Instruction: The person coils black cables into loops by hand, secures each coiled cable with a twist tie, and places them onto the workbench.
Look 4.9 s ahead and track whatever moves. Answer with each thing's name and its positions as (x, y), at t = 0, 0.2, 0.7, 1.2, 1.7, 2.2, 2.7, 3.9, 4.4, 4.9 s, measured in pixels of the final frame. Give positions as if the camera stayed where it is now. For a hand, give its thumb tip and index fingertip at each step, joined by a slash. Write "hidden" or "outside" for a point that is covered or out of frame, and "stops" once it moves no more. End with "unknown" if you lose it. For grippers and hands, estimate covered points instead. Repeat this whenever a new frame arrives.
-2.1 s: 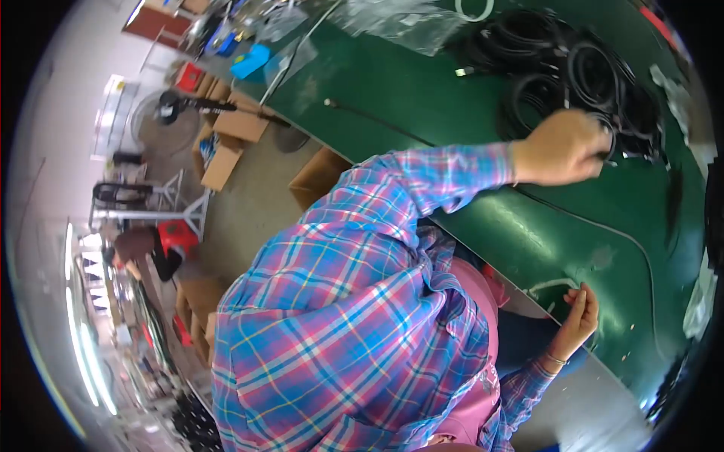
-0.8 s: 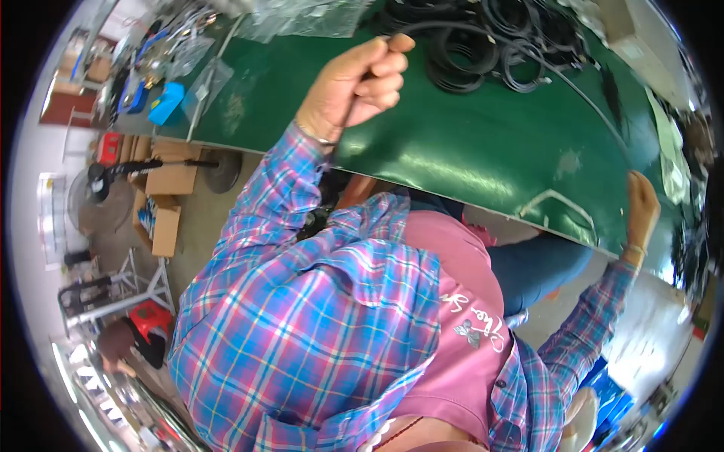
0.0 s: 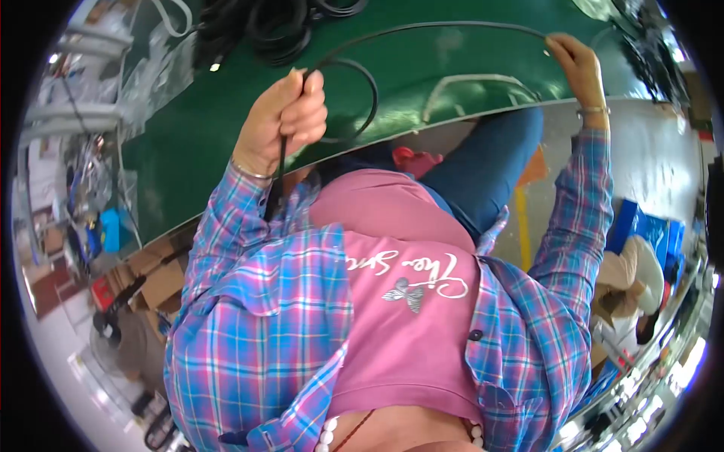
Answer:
black USB cable: (368, 45) (321, 55) (368, 100) (400, 104) (355, 84) (444, 121) (462, 91) (499, 100) (521, 114) (424, 6)
left hand: (293, 69)/(308, 97) (282, 54)/(303, 66) (314, 99)/(329, 135) (406, 104)/(399, 120) (308, 56)/(331, 79) (440, 114)/(437, 134) (460, 93)/(450, 71) (506, 57)/(512, 107) (515, 45)/(522, 106) outside/(401, 11)
right hand: (546, 44)/(545, 40) (442, 130)/(443, 122) (505, 60)/(504, 56) (420, 141)/(426, 134) (538, 105)/(540, 100) (469, 130)/(470, 100) (466, 83)/(463, 62) (488, 77)/(495, 41) (498, 72)/(493, 39) outside

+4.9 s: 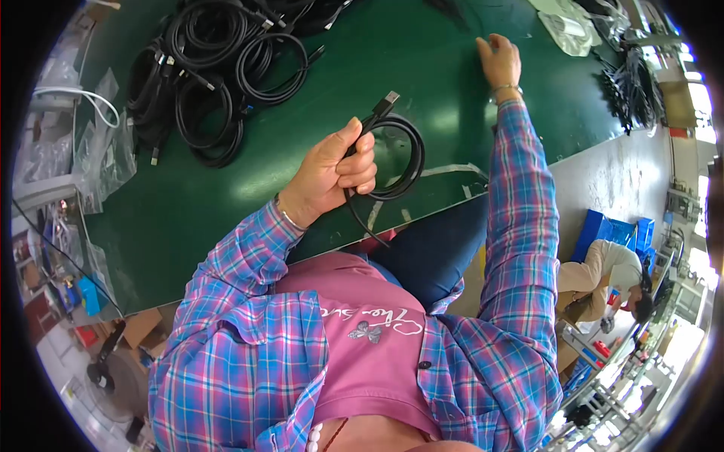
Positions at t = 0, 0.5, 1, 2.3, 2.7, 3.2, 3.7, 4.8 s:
black USB cable: (387, 158) (371, 147) (383, 170) (478, 220) (484, 226) (479, 238) (481, 232) (517, 298)
black twist tie: hidden (487, 40) (449, 217) (482, 224) (497, 241) (491, 247) (490, 245) hidden
left hand: (352, 118)/(361, 150) (329, 109)/(337, 141) (360, 130)/(367, 163) (483, 225)/(471, 234) (483, 229)/(472, 225) (484, 243)/(472, 222) (481, 240)/(469, 224) (529, 357)/(537, 318)
right hand: (477, 39)/(490, 35) (492, 46)/(501, 49) (454, 210)/(449, 209) (490, 231)/(487, 222) (507, 247)/(507, 241) (505, 247)/(500, 238) (493, 249)/(497, 248) (550, 294)/(548, 298)

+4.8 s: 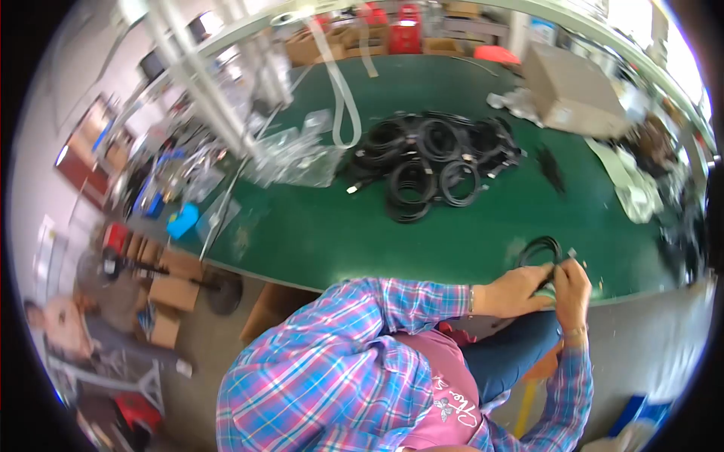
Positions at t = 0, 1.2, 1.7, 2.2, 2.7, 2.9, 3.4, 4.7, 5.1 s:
black USB cable: (543, 258) (507, 233) (560, 252) (550, 230) (551, 225) (546, 224) (544, 234) (540, 260) (531, 273)
left hand: (551, 300)/(553, 271) (515, 226)/(518, 222) (551, 254)/(561, 237) (557, 215)/(558, 211) (545, 226)/(547, 214) (538, 219)/(540, 210) (531, 199)/(531, 222) (546, 246)/(537, 255) (517, 293)/(513, 290)
right hand: (562, 271)/(561, 276) (515, 257)/(514, 259) (577, 236)/(575, 238) (573, 236)/(568, 237) (566, 225)/(558, 231) (560, 227)/(547, 231) (546, 252)/(541, 240) (539, 260)/(536, 254) (525, 271)/(540, 257)

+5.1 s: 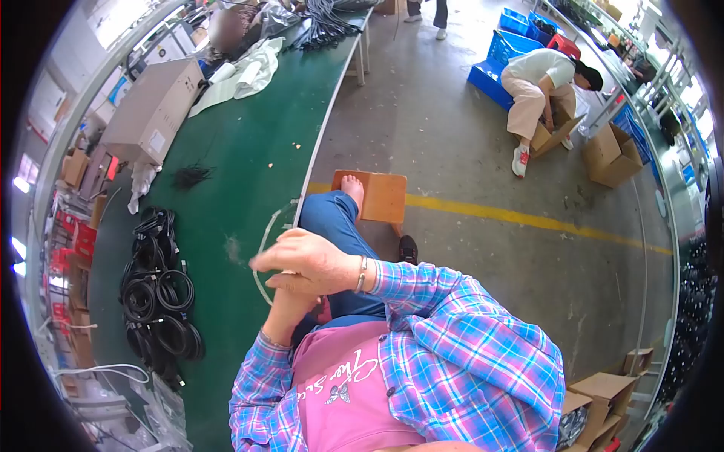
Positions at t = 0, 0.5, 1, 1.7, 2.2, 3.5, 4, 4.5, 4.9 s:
black USB cable: (287, 270) (306, 288) (282, 258) (276, 263) (292, 269) (297, 287) (311, 307) (282, 295) (231, 264)
black twist tie: hidden hidden hidden (259, 245) (278, 246) hidden hidden hidden hidden
left hand: (317, 275)/(314, 279) (289, 273)/(310, 285) (251, 250)/(265, 267) (240, 259)/(258, 269) (273, 261)/(286, 271) (289, 279)/(301, 292) (299, 290)/(315, 298) (265, 286)/(290, 290) (215, 273)/(236, 271)
right hand: (276, 289)/(259, 268) (277, 258)/(274, 251) (285, 205)/(278, 198) (289, 232)/(285, 252) (291, 222)/(276, 245) (281, 255)/(286, 269) (282, 280)/(287, 281) (265, 275)/(268, 274) (247, 220)/(243, 206)

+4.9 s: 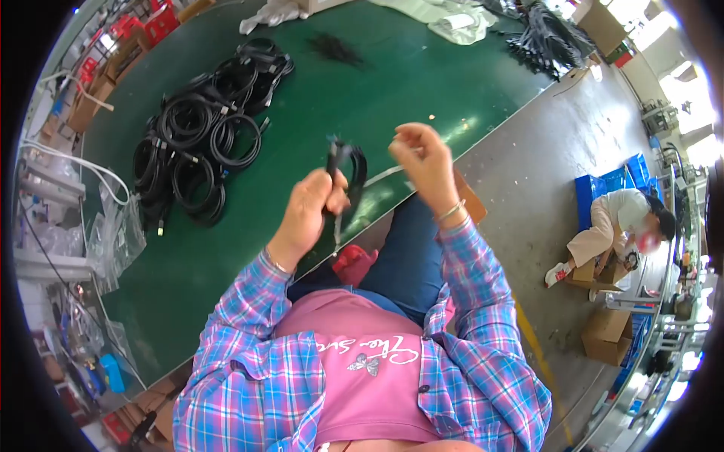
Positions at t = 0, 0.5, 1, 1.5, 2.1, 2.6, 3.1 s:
black USB cable: (348, 179) (279, 133) (247, 148) (282, 167) (334, 177) (322, 172) (347, 187)
black twist tie: hidden (279, 116) (242, 124) (272, 148) hidden hidden hidden
black twist tie: hidden hidden (362, 74) (301, 155) (360, 142) (349, 168) (334, 177)
left hand: (323, 173)/(342, 187) (264, 142)/(284, 148) (221, 143)/(238, 142) (253, 159)/(258, 159) (290, 160)/(318, 167) (303, 167)/(321, 189) (349, 190)/(355, 201)
right hand: (394, 147)/(400, 130) (361, 67)/(370, 63) (360, 73)/(366, 72) (313, 160)/(310, 155) (362, 164)/(363, 159) (360, 175)/(361, 173) (365, 188)/(363, 186)

